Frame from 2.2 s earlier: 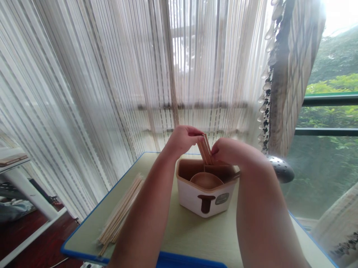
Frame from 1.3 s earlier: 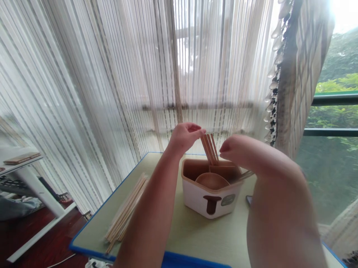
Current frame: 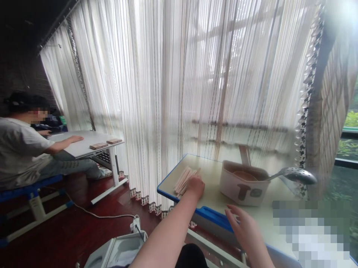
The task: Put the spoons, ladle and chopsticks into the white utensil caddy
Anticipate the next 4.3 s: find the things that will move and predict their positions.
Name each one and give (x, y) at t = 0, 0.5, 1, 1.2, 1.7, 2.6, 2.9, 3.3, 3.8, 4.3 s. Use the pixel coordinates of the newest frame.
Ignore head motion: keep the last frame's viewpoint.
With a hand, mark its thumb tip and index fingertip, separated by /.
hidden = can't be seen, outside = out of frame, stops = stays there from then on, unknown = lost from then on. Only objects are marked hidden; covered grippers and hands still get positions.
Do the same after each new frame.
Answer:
brown wooden chopstick: hidden (195, 175) (197, 177) (198, 174) (203, 167) (211, 169) (211, 166) (208, 158) (211, 164) (216, 164)
left hand: (202, 181)/(201, 180) (198, 181)/(197, 181) (196, 179)/(197, 178) (197, 178)/(197, 176) (199, 174)/(200, 170) (203, 176)/(205, 170) (205, 177)/(207, 171) (207, 175)/(208, 168) (213, 179)/(213, 177) (215, 180)/(214, 178)
right hand: (229, 208)/(226, 207) (222, 202)/(221, 201) (221, 203)/(221, 201) (222, 204)/(225, 196) (222, 205)/(223, 197) (221, 170)/(221, 165) (220, 163)/(220, 159) (208, 146)/(207, 145) (210, 154)/(208, 155) (219, 151)/(217, 153)

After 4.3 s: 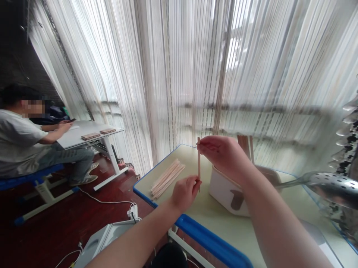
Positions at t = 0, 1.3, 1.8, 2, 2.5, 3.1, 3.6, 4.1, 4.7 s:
brown wooden chopstick: (199, 164) (263, 127) (268, 127) (274, 126) (266, 140) (255, 140) (258, 144) (267, 151) (263, 151)
left hand: (199, 183)/(200, 180) (262, 157)/(256, 163) (260, 156)/(256, 160) (263, 155)/(260, 159) (263, 159)/(259, 164) (258, 156)/(253, 160) (260, 157)/(253, 163) (267, 157)/(265, 165) (245, 138)/(243, 139)
right hand: (200, 147)/(197, 149) (269, 122)/(264, 118) (271, 123)/(268, 122) (274, 125)/(272, 124) (269, 127)/(265, 127) (257, 125)/(257, 114) (258, 126)/(255, 120) (270, 134)/(265, 132) (267, 138)/(260, 137)

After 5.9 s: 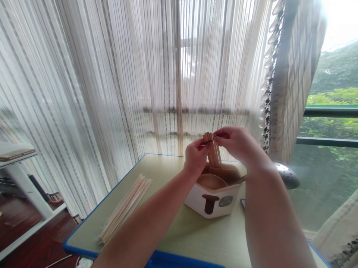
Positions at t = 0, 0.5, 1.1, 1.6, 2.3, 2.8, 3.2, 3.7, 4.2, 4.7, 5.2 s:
wrapped disposable chopsticks: hidden hidden hidden hidden hidden hidden hidden (131, 204) (142, 204) (149, 199) (157, 202)
left hand: (212, 142)/(212, 139) (217, 145)/(215, 143) (209, 144)/(209, 141) (206, 144)/(206, 142) (209, 145)/(208, 142) (209, 144)/(209, 143) (175, 140)/(171, 136) (140, 202)/(143, 198) (141, 204)/(145, 201) (149, 197)/(152, 195) (155, 203)/(159, 200)
right hand: (216, 138)/(213, 138) (216, 142)/(215, 141) (214, 141)/(214, 141) (216, 140)/(214, 139) (214, 138)/(217, 136) (212, 136)/(214, 135) (210, 129)/(210, 123) (162, 191)/(162, 182) (169, 202)/(165, 195) (170, 197)/(168, 191) (170, 192)/(170, 193)

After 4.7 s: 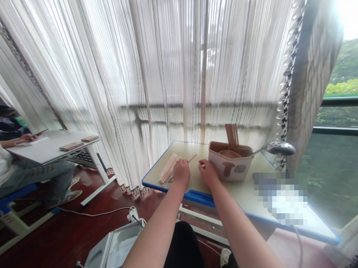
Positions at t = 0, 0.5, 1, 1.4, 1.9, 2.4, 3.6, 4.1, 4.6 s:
wrapped disposable chopsticks: (186, 165) (194, 163) (195, 154) (202, 152) (207, 131) (233, 137) (228, 142) (219, 144) (217, 147)
left hand: (186, 163)/(187, 163) (193, 164)/(194, 164) (194, 161)/(194, 164) (199, 165)/(200, 168) (214, 145)/(213, 148) (230, 149)/(228, 153) (225, 149)/(224, 151) (220, 148)/(220, 148) (220, 146)/(219, 146)
right hand: (200, 164)/(198, 162) (203, 157)/(202, 159) (198, 145)/(197, 142) (206, 147)/(205, 146) (230, 140)/(228, 137) (237, 138)/(233, 135) (229, 142)/(229, 140) stops

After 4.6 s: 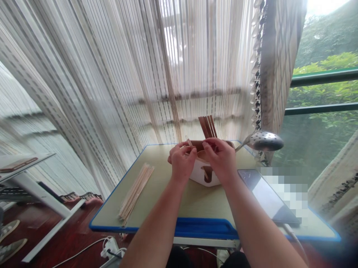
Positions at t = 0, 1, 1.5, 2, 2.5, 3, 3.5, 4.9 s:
wrapped disposable chopsticks: hidden (141, 190) (152, 189) (164, 182) (197, 142) (208, 128) (199, 144) (196, 150)
left hand: (194, 149)/(194, 149) (145, 191)/(147, 189) (155, 190)/(159, 185) (163, 189)/(167, 184) (197, 160)/(197, 157) (206, 147)/(208, 144) (190, 146)/(189, 142) (193, 143)/(189, 142)
right hand: (206, 143)/(204, 142) (170, 184)/(167, 176) (168, 183)/(169, 184) (175, 166)/(175, 169) (197, 133)/(194, 129) (210, 134)/(208, 131) (205, 147)/(202, 140) (201, 152)/(198, 149)

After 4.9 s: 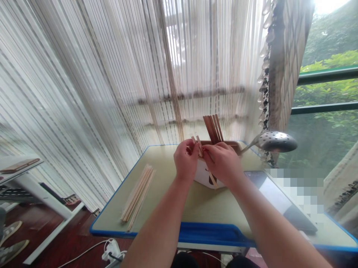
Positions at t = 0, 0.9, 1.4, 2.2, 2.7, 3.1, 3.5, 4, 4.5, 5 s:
wrapped disposable chopsticks: (141, 201) (141, 201) (141, 201) (148, 199) (157, 188) (170, 188) (176, 178) (192, 169) (210, 159) (225, 140)
left hand: (197, 143)/(194, 142) (204, 147)/(200, 143) (192, 147)/(183, 141) (150, 193)/(152, 191) (162, 184)/(164, 181) (170, 187)/(172, 181) (171, 185)/(174, 179) (175, 185)/(178, 178) (185, 187)/(181, 174) (201, 145)/(197, 145)
right hand: (206, 152)/(203, 149) (208, 151)/(204, 148) (212, 155)/(213, 140) (176, 193)/(168, 185) (182, 180)/(180, 168) (179, 181)/(178, 181) (186, 175)/(184, 173) (189, 174)/(186, 170) (212, 154)/(210, 151) (225, 143)/(221, 140)

